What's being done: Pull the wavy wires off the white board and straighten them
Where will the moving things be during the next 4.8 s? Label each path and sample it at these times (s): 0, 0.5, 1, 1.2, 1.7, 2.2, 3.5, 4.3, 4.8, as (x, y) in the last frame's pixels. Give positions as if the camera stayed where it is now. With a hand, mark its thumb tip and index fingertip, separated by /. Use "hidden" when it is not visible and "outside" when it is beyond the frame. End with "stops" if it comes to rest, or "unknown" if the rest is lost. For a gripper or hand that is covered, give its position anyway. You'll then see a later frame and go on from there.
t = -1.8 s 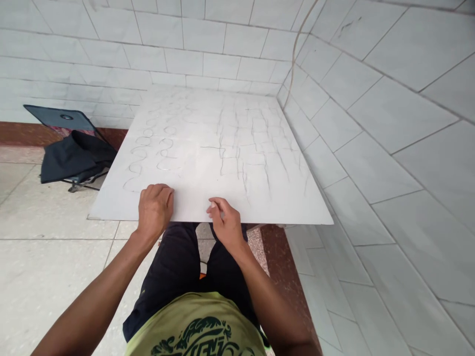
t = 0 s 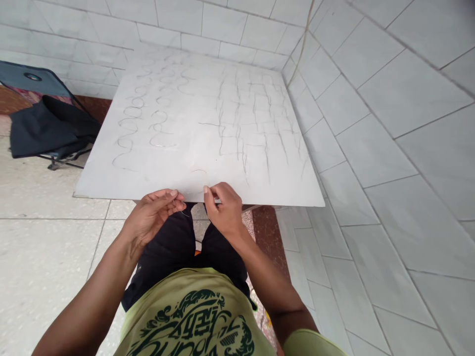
thin wavy metal wire: (189, 190) (183, 200) (182, 200) (181, 200) (184, 200) (187, 204) (178, 205) (175, 203) (172, 203)
left hand: (180, 192)/(180, 197) (179, 194)/(182, 203) (178, 198)/(171, 211) (180, 200)/(172, 213) (177, 193)/(187, 209) (178, 203)/(184, 214) (177, 200)/(184, 207) (167, 197)/(163, 201) (161, 194)/(159, 202)
right hand: (205, 189)/(206, 200) (186, 206)/(184, 203) (188, 199)/(188, 208) (187, 200)/(186, 205) (193, 195)/(190, 200) (197, 192)/(194, 197) (189, 198)/(186, 200) (198, 206)/(193, 211) (189, 210)/(190, 209)

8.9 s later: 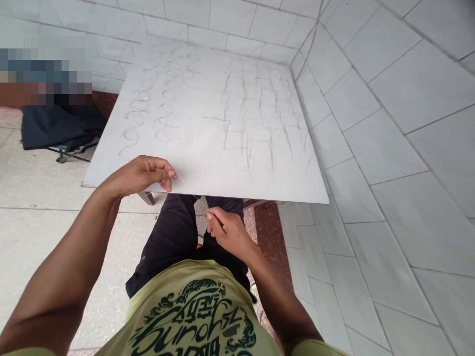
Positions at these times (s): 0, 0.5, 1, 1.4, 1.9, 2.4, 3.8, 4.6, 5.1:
thin wavy metal wire: (191, 196) (219, 169) (225, 146) (224, 149) stops
thin wavy metal wire: (163, 133) (163, 133) (163, 133) (163, 133) (170, 152) (180, 167) (176, 189) (182, 194) (184, 197)
left hand: (177, 176)/(174, 184) (192, 138)/(189, 140) (183, 168)/(178, 159) (172, 169)/(168, 156) (189, 171)/(184, 156) (185, 199)/(192, 187) (166, 186)/(171, 182) (167, 205)/(181, 196) (171, 211)/(186, 199)
right hand: (209, 218)/(203, 218) (224, 187)/(217, 190) (227, 158)/(222, 167) (228, 165)/(224, 170) (227, 182)/(221, 178) (214, 183)/(208, 182) (195, 189)/(183, 191) (197, 198)/(183, 189) (198, 194)/(187, 190)

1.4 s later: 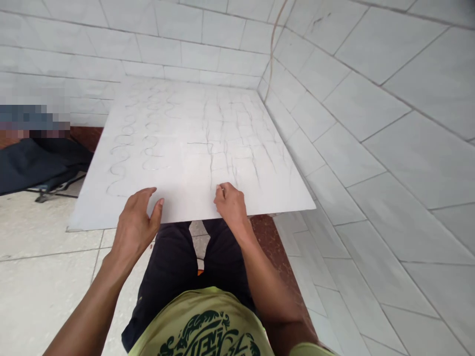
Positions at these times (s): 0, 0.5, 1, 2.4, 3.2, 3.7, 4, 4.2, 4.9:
thin wavy metal wire: (151, 167) (159, 183) (171, 197) (169, 223) (176, 226) (178, 229) (179, 231) (171, 230) (181, 227)
left hand: (163, 202)/(158, 188) (180, 199)/(173, 185) (179, 228)/(185, 215) (158, 221)/(163, 215) (161, 241)/(175, 228) (166, 246)/(180, 229) (142, 224)/(152, 210) (147, 218)/(157, 208) (172, 228)/(176, 230)
right hand: (218, 188)/(215, 192) (219, 204)/(213, 201) (206, 208)/(200, 207) (187, 220)/(176, 223) (191, 226)/(176, 220) (192, 222)/(180, 220) (192, 216)/(187, 205) (190, 216)/(187, 206) (186, 244)/(185, 235)

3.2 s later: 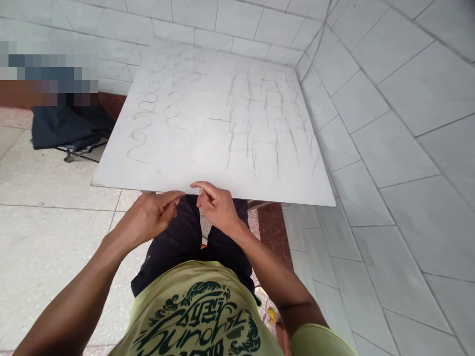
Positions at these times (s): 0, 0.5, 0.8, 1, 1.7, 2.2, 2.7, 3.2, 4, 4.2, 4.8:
thin wavy metal wire: (189, 194) (192, 197) (193, 199) (184, 197) (194, 195) (189, 203) (189, 207) (190, 199) (193, 196) (194, 196) (197, 197)
left hand: (175, 204)/(188, 196) (178, 210)/(193, 198) (159, 184)/(168, 175) (165, 179)/(173, 174) (186, 194)/(189, 197) (185, 197)/(190, 195) (192, 193)/(191, 200) (182, 182)/(183, 188) (192, 195)/(191, 204) (193, 195)/(191, 205) (193, 184)/(192, 190)
right hand: (204, 197)/(190, 189) (205, 194)/(193, 189) (207, 187)/(202, 176) (204, 186)/(203, 177) (198, 212)/(197, 204) (196, 225)/(201, 224) (201, 224)/(197, 231) (200, 213)/(197, 209) (197, 208)/(191, 195) unknown

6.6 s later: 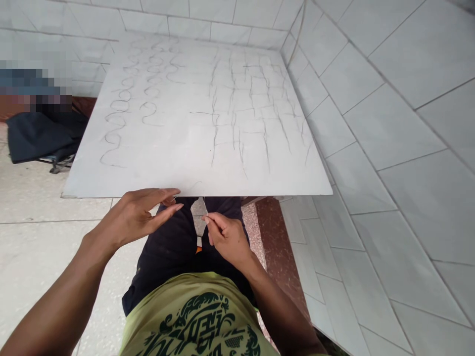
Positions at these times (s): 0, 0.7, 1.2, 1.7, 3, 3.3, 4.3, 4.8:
thin wavy metal wire: (198, 191) (199, 193) (198, 199) (199, 200) (199, 197) (203, 197) (200, 181) (207, 161)
left hand: (177, 209)/(183, 193) (167, 204)/(175, 195) (177, 208)/(187, 187) (178, 206)/(190, 187) (179, 199)/(186, 182) (178, 195)/(185, 184) (180, 171)/(184, 171) (198, 143)/(198, 146)
right hand: (207, 221)/(199, 221) (207, 228)/(199, 229) (204, 231)/(196, 228) (204, 232)/(195, 232) (206, 224)/(201, 224) (205, 220)/(200, 222) (221, 213)/(214, 212) (228, 212)/(221, 215)

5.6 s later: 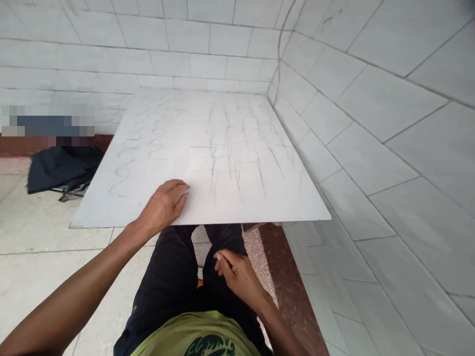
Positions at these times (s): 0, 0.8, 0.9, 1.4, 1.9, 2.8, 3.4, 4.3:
thin wavy metal wire: (155, 150) (168, 191) (169, 194) (175, 201) (171, 223) (172, 236) (183, 232) (183, 236)
left hand: (185, 194)/(190, 186) (178, 218)/(173, 200) (177, 225)/(175, 209) (167, 234)/(175, 226) (153, 226)/(156, 223) (167, 242)/(171, 224) (164, 248)/(179, 231) (167, 257)/(179, 241)
right hand: (219, 256)/(214, 265) (204, 266)/(201, 275) (202, 260)/(198, 267) (197, 247)/(191, 251) (196, 235)/(185, 226) (183, 235)/(179, 238) (192, 236)/(183, 229) (198, 228)/(191, 225)

